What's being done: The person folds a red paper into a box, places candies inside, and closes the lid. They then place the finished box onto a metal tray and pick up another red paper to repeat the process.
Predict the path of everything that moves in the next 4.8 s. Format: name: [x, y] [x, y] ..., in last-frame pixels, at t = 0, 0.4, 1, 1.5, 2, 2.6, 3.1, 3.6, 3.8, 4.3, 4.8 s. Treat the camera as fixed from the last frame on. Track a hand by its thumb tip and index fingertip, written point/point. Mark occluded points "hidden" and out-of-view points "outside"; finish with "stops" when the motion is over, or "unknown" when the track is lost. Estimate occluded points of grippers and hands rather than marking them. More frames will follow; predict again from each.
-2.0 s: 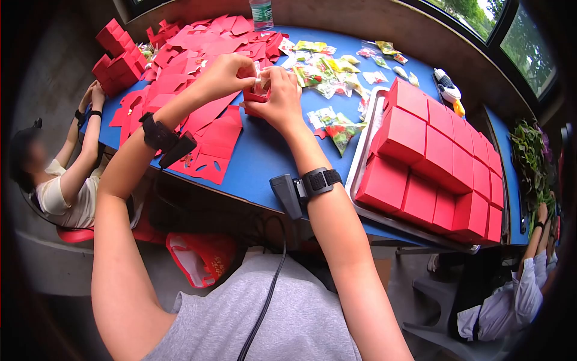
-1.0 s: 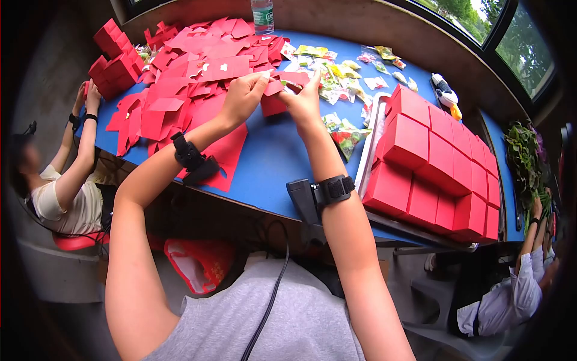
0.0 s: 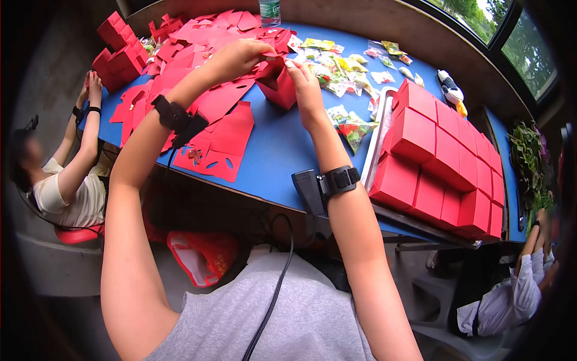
red paper gift box: [279, 84] [282, 86] [283, 87] [281, 83] [277, 50] [444, 208] [462, 208] [457, 202] stops
red paper gift box: hidden hidden hidden hidden hidden hidden hidden hidden hidden [247, 19] outside
left hand: [263, 57]/[275, 51] [283, 81]/[294, 62] [283, 78]/[304, 66] [280, 102]/[291, 57] [269, 64]/[284, 18] [421, 224]/[455, 192] [451, 223]/[460, 199] [377, 81]/[369, 52] [251, 31]/[239, 24] [250, 23]/[248, 21] outside
right hand: [286, 68]/[282, 62] [294, 72]/[293, 64] [306, 69]/[296, 68] [280, 74]/[293, 67] [311, 63]/[295, 69] [287, 79]/[289, 82] [287, 75]/[288, 82] [289, 79]/[293, 78] [285, 83]/[286, 85] [286, 83]/[288, 82] [279, 67]/[310, 41]

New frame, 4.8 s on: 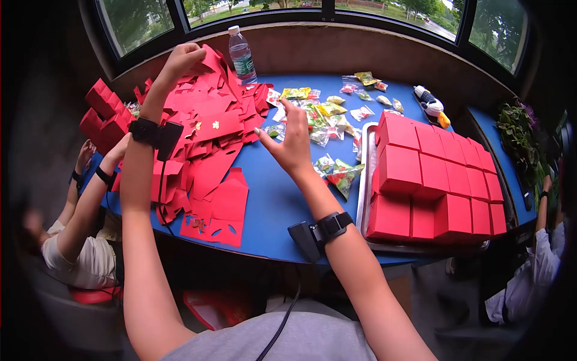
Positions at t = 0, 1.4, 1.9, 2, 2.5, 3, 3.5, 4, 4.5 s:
red paper gift box: [206, 61] [292, 133] [282, 131] [280, 128] [278, 123] [282, 121] [274, 126] [280, 130] [281, 131]
right hand: [260, 131]/[285, 100] [307, 117]/[283, 112] [298, 118]/[276, 125] [294, 116]/[299, 120] [265, 142]/[283, 100] [274, 136]/[290, 97] [269, 144]/[273, 105] [270, 139]/[296, 102] [273, 132]/[305, 114]

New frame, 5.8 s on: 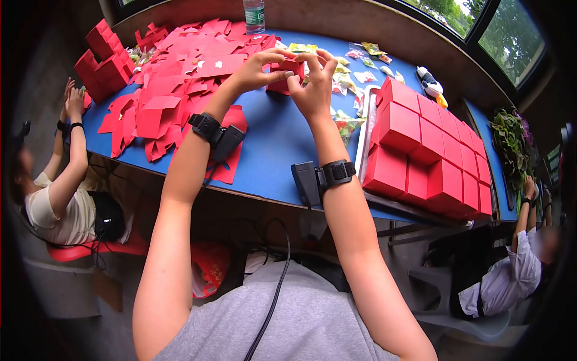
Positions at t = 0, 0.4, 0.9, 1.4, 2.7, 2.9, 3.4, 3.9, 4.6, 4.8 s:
left hand: [290, 74]/[288, 67] [276, 86]/[283, 80] [278, 80]/[283, 76] [277, 75]/[269, 73] [285, 58]/[287, 69] [282, 56]/[288, 66] [278, 51]/[288, 54] [282, 53]/[296, 54] [274, 57]/[288, 51] [273, 59]/[287, 55]
right hand: [296, 75]/[297, 56] [300, 80]/[289, 68] [297, 78]/[290, 70] [287, 74]/[290, 72] [298, 58]/[302, 59] [293, 60]/[296, 61] [287, 71]/[289, 57] [292, 59]/[290, 64] [280, 67]/[289, 50] [282, 74]/[292, 52]

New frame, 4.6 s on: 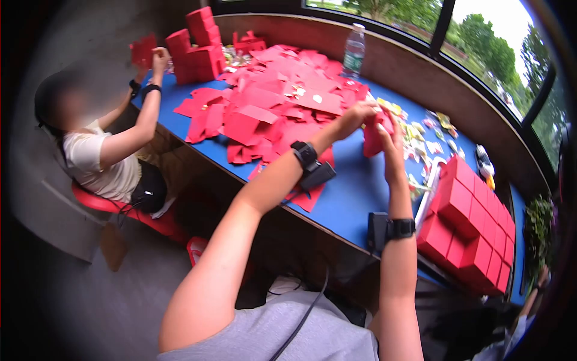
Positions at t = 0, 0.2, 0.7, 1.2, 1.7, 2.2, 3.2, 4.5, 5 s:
red paper gift box: [377, 134] [379, 134] [367, 138] [363, 139] [365, 138] [365, 135] [387, 137] [374, 132] [376, 149]
left hand: [375, 113]/[386, 111] [374, 115]/[385, 115] [378, 112]/[381, 116] [377, 125]/[374, 124] [370, 128]/[375, 124] [370, 127]/[373, 123] [387, 146]/[401, 129] [375, 143]/[378, 116] [364, 140]/[377, 126]
right hand: [380, 125]/[387, 110] [380, 132]/[388, 112] [372, 126]/[375, 114] [355, 135]/[375, 119] [356, 141]/[380, 119] [357, 142]/[379, 120] [409, 131]/[389, 123] [385, 132]/[388, 123] [382, 133]/[385, 125]

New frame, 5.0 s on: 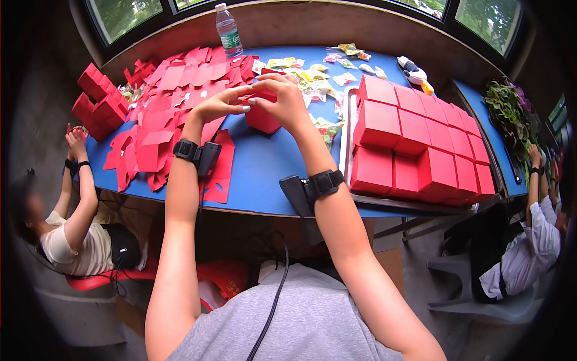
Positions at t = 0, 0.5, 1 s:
red paper gift box: [264, 113] [260, 107] [252, 114]
right hand: [257, 95]/[258, 86] [262, 101]/[262, 93] [245, 118]/[244, 88]

